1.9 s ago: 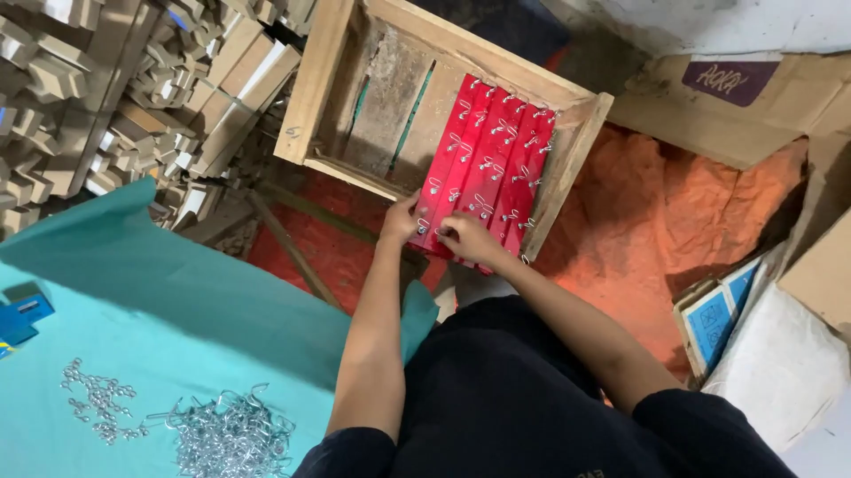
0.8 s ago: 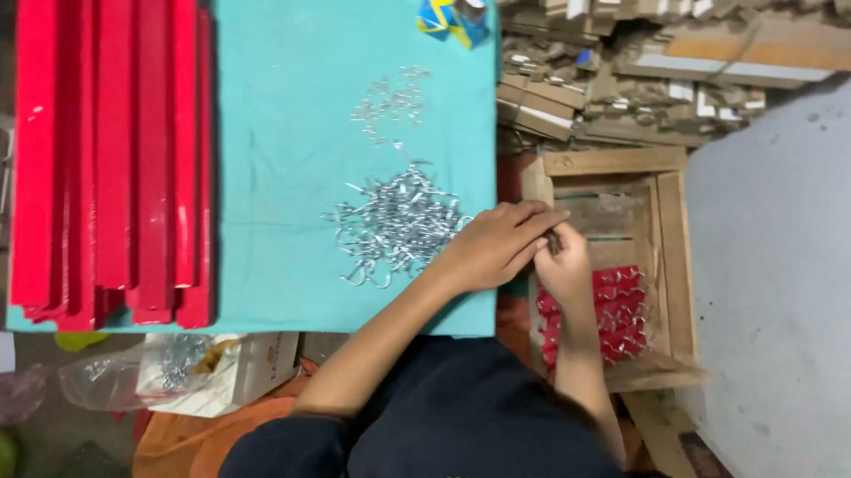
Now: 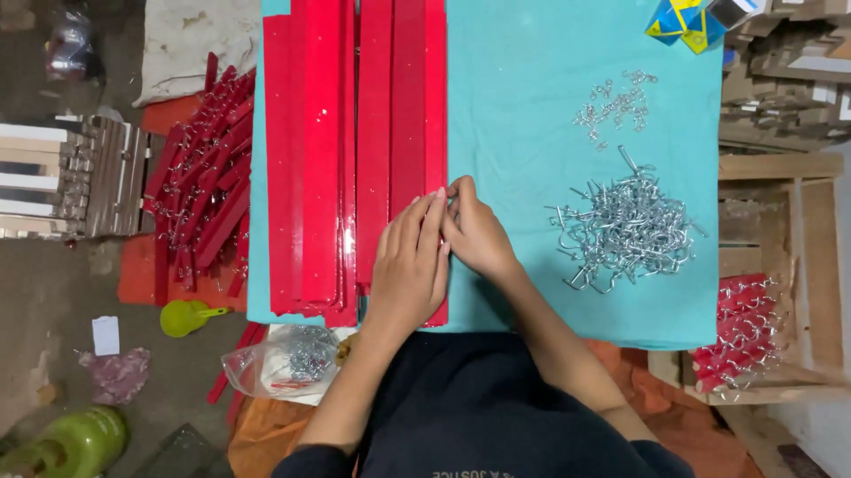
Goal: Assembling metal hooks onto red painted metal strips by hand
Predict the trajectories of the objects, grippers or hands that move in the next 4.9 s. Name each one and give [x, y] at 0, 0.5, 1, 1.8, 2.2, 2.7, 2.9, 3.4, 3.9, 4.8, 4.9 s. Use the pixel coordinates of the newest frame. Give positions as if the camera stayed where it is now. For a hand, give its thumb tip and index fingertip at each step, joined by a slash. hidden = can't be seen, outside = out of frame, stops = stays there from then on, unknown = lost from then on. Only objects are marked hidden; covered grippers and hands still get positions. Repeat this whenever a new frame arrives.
long red strip: [436, 153] [448, 129] [540, 116] [518, 161] [519, 153] [517, 156] [518, 154] [523, 156] [523, 158] stops
small metal screw eye: hidden hidden hidden hidden hidden [587, 111] [587, 96] [546, 79] [566, 84] [542, 74] [538, 70]
left hand: [444, 244]/[443, 198] [446, 241]/[435, 192] [424, 241]/[425, 186] [518, 238]/[518, 197] [527, 240]/[528, 178] [527, 249]/[534, 191] [527, 252]/[534, 197] [536, 251]/[540, 200] [537, 253]/[539, 200] [537, 255]/[533, 193] [538, 255]/[526, 186]
right hand: [440, 208]/[447, 199] [461, 195]/[464, 200] [526, 187]/[544, 203] [513, 241]/[524, 227] [589, 153]/[585, 135] [594, 110]/[596, 105] [593, 93]/[596, 89] [552, 70]/[542, 68] [569, 75]/[570, 72] [556, 68]/[547, 65] [552, 65]/[544, 60]

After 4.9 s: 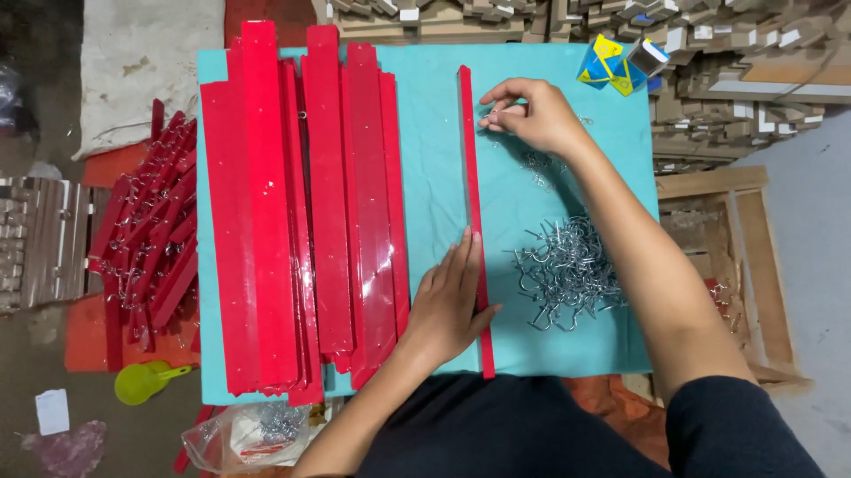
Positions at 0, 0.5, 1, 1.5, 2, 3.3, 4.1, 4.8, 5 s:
small metal screw eye: [481, 122] [471, 113] stops
right hand: [494, 117]/[486, 113] [480, 110]/[474, 111] [479, 114]/[478, 119] [470, 118]/[469, 116] [469, 116]/[477, 106] [467, 119]/[479, 114] [469, 115]/[466, 110] [471, 119]/[470, 111] [466, 114]/[488, 126]

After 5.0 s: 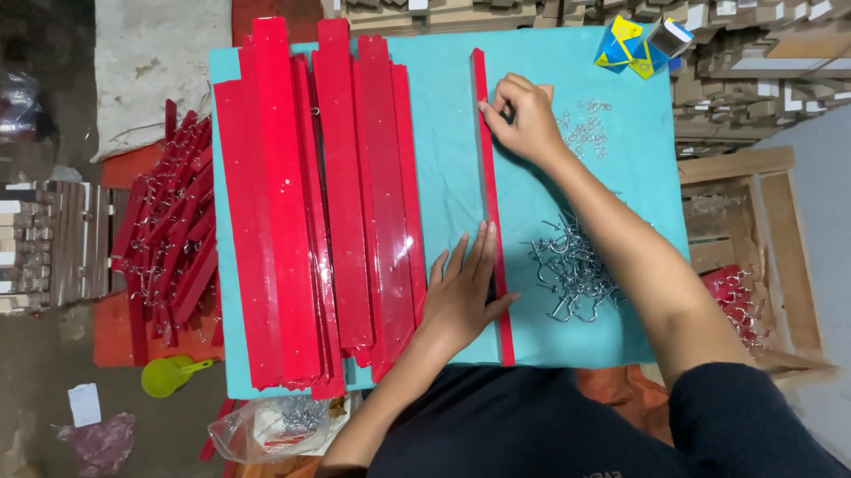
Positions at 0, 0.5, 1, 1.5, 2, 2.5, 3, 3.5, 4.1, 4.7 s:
long red strip: [492, 204] [490, 205] [490, 207] [490, 210] [491, 211] [492, 210] [491, 208] [495, 209] [486, 176] [492, 173]
small metal screw eye: [481, 104] [480, 104] [478, 105] hidden hidden hidden [479, 74] stops
small metal screw eye: hidden hidden hidden hidden hidden hidden hidden [510, 135] [510, 150] [500, 236]
left hand: [516, 296]/[491, 230] [516, 296]/[489, 230] [517, 294]/[490, 231] [516, 295]/[491, 227] [517, 294]/[490, 229] [519, 292]/[492, 227] [521, 300]/[492, 232] [531, 324]/[499, 233] [515, 279]/[492, 224] [519, 300]/[493, 227]
right hand: [480, 105]/[502, 117] [477, 100]/[487, 100] [489, 105]/[490, 94] [479, 101]/[487, 101] [490, 104]/[481, 95] [478, 96]/[493, 110] [511, 125]/[508, 111] [514, 140]/[512, 138] [522, 154]/[514, 150] [508, 242]/[504, 233]

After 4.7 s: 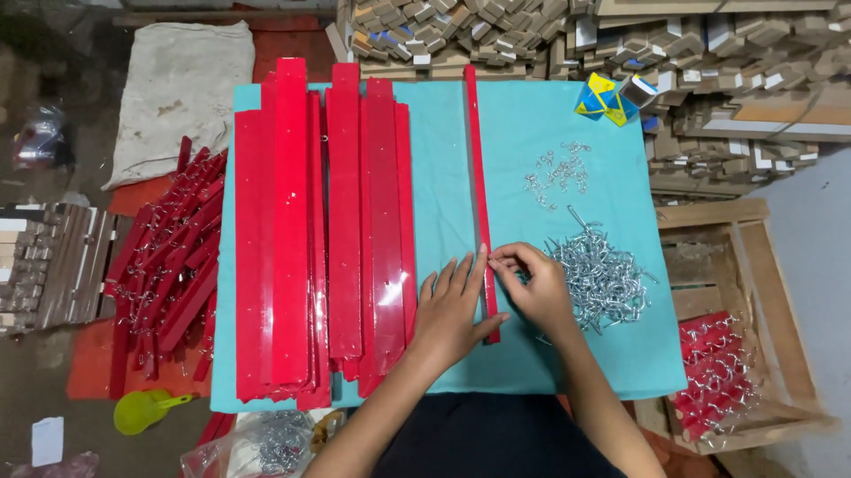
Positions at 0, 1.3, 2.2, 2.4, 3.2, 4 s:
small metal screw eye: [488, 259] [486, 255] [489, 262] [490, 276] [488, 287] [490, 287]
right hand: [495, 265]/[492, 256] [494, 263]/[490, 258] [493, 264]/[493, 261] [495, 280]/[493, 275] [488, 296]/[498, 287] [482, 289]/[497, 296]

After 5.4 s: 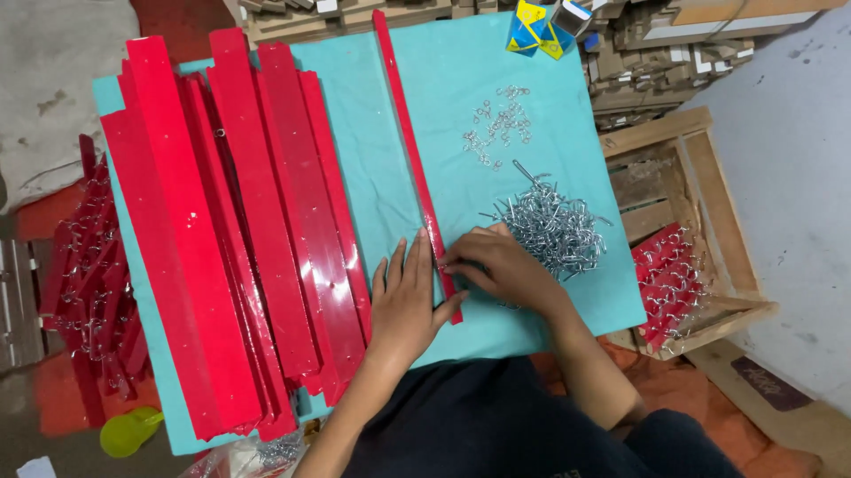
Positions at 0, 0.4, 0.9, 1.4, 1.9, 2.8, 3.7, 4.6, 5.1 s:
left hand: [467, 294]/[425, 233] [452, 302]/[426, 234] [464, 297]/[424, 236] [464, 295]/[425, 234] [459, 296]/[425, 238] [458, 293]/[423, 239] [453, 292]/[418, 241] [468, 300]/[427, 240] [468, 299]/[428, 243]
right hand: [451, 268]/[446, 265] [440, 268]/[452, 272] [441, 271]/[449, 268] [444, 270]/[449, 266] [436, 263]/[448, 271] [431, 267]/[447, 269] [429, 266]/[442, 267] [443, 266]/[446, 265] [440, 261]/[452, 255]

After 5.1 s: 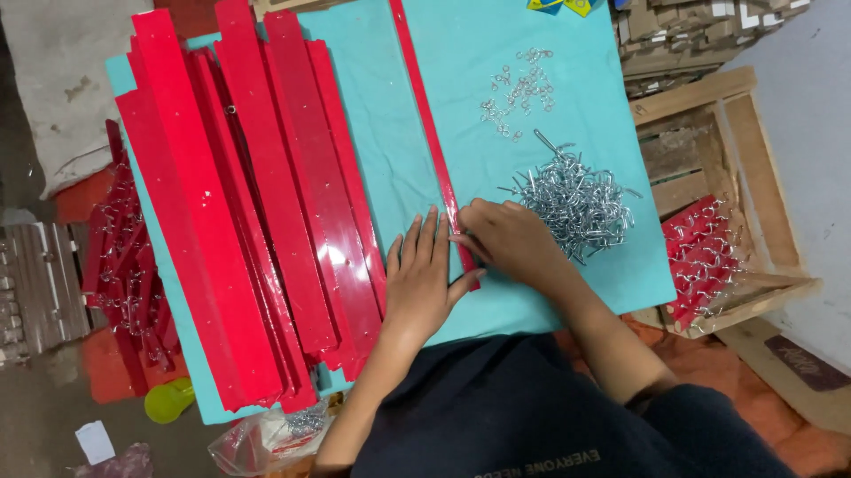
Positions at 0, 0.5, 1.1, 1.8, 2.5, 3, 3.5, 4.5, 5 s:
long red strip: [432, 137] [436, 137] [422, 144] [419, 148] [415, 156] [413, 161] [416, 162] [414, 157] [419, 152]
silver metal hook: hidden hidden hidden [476, 234] [462, 256] [470, 251] [479, 260] [470, 277] hidden
left hand: [485, 274]/[444, 218] [474, 276]/[445, 220] [455, 265]/[418, 206] [472, 262]/[467, 226] [451, 239]/[454, 240] [454, 253]/[459, 230] [433, 243]/[444, 228] [455, 243]/[454, 214] [463, 236]/[454, 201]
right hand: [455, 236]/[468, 230] [457, 235]/[472, 249] [498, 228]/[500, 214] [491, 224]/[494, 216] [482, 272]/[464, 262] [472, 268]/[461, 263] [473, 267]/[462, 265] [465, 278]/[452, 275] [472, 277]/[474, 280]

